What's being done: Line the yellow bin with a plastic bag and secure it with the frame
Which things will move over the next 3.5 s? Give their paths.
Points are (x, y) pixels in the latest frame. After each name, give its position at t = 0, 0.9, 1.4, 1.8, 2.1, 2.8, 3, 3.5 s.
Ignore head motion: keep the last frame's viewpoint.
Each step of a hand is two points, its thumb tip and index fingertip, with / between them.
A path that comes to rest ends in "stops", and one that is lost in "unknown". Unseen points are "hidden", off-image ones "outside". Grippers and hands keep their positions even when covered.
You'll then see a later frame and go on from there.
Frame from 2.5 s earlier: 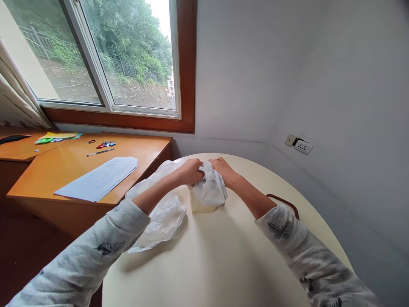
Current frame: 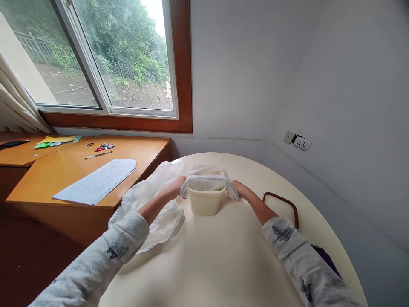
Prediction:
white plastic bin liner bag: (208, 178) (214, 185) (216, 190) (219, 197) (221, 214) (216, 225) stops
left hand: (191, 188)/(189, 186) (196, 166)/(209, 171) (192, 174)/(198, 179) (201, 205)/(197, 199) (194, 228)/(197, 235) (187, 252)/(203, 240) (193, 187)/(192, 191) (203, 175)/(203, 180)

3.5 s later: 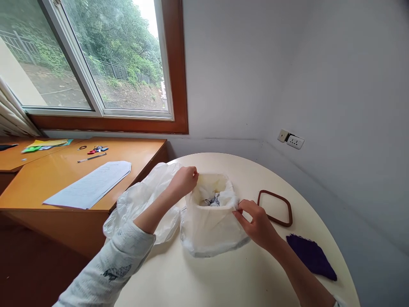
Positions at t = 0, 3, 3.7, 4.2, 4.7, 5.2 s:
white plastic bin liner bag: (212, 224) (216, 228) (216, 227) (228, 231) (213, 231) (219, 242)
small pale yellow bin: (212, 205) (213, 201) (215, 201) (213, 185) (215, 197) (212, 188)
right hand: (235, 212)/(241, 221) (228, 211)/(232, 185) (216, 220)/(225, 196) (246, 185)/(235, 174) (234, 188)/(223, 184) (236, 204)/(222, 197)

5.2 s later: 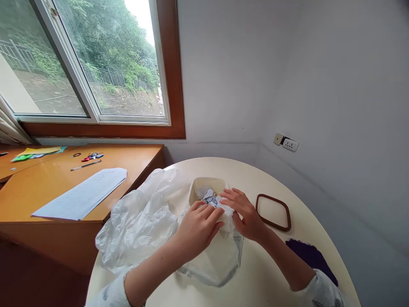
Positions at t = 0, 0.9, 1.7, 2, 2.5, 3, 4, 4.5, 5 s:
white plastic bin liner bag: (217, 251) (208, 244) (206, 247) (205, 243) (206, 238) (211, 248) (206, 239) stops
small pale yellow bin: (210, 194) (211, 203) (207, 200) (208, 206) stops
brown square bin frame: (273, 212) (273, 212) (273, 212) (273, 212) (273, 212) (272, 210) (212, 182) (206, 190) (209, 192)
left hand: (222, 221)/(223, 216) (215, 218)/(213, 210) (209, 210)/(206, 216) (209, 193)/(200, 206) (215, 204)/(206, 205) (230, 216)/(230, 211) (198, 208)/(199, 177) (195, 211)/(192, 206) (196, 211)/(193, 209)
right hand: (234, 210)/(220, 203) (239, 208)/(222, 206) (209, 223)/(224, 224) (220, 216)/(217, 210) (264, 224)/(259, 221) (271, 223)/(268, 226) (218, 201)/(210, 202) (213, 205)/(208, 207) (225, 190)/(221, 178)

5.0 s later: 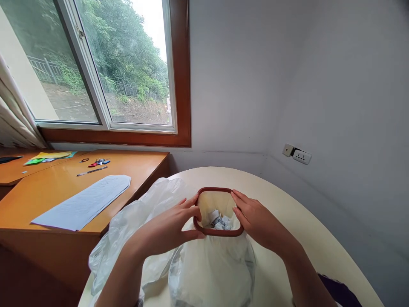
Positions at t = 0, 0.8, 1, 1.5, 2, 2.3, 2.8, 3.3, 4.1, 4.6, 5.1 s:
white plastic bin liner bag: (213, 266) (213, 266) (213, 266) (213, 266) (213, 266) (213, 266) (213, 266) (213, 266) (215, 254) (214, 230) (211, 227)
small pale yellow bin: (219, 223) (221, 224) (221, 224) (221, 225) (220, 226) (220, 226) (220, 226) (220, 226) (221, 217) (216, 205) (213, 201)
brown square bin frame: (219, 211) (221, 212) (221, 212) (222, 213) (220, 214) (220, 215) (220, 214) (220, 214) (222, 204) (217, 191) (213, 187)
left hand: (204, 233)/(200, 230) (209, 232)/(204, 233) (209, 232)/(205, 232) (209, 233)/(207, 224) (208, 235)/(204, 234) (208, 235)/(203, 237) (209, 235)/(206, 234) (208, 234)/(206, 234) (208, 220)/(202, 224) (208, 202)/(206, 203) (200, 198)/(200, 192)
right hand: (235, 208)/(230, 193) (241, 208)/(230, 194) (241, 208)/(230, 194) (241, 208)/(228, 200) (240, 210)/(228, 198) (241, 210)/(229, 200) (240, 210)/(228, 203) (241, 210)/(229, 203) (243, 200)/(232, 191) (234, 206)/(229, 198) (229, 207)/(225, 195)

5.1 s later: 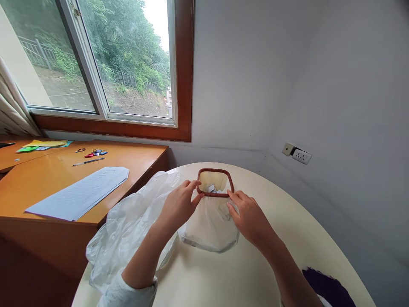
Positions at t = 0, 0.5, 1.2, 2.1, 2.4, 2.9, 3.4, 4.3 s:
white plastic bin liner bag: (211, 222) (209, 216) (206, 209) (210, 207) stops
small pale yellow bin: (213, 197) (212, 192) (208, 186) stops
brown square bin frame: (215, 182) (213, 178) (209, 174) stops
purple cloth: (329, 287) (329, 287) (329, 287) (335, 298) (261, 268) (188, 238) (192, 245) (193, 240)
left hand: (202, 193)/(202, 187) (202, 195)/(203, 185) (200, 191)/(202, 184) (201, 202)/(199, 205) (187, 220)/(184, 224) (193, 226)/(192, 231) (193, 228)/(196, 233) outside/(221, 279)
right hand: (231, 203)/(226, 191) (227, 205)/(226, 187) (223, 213)/(221, 190) outside/(323, 285) (258, 295)/(257, 263) (182, 261)/(184, 236) (194, 256)/(189, 237) outside/(223, 273)

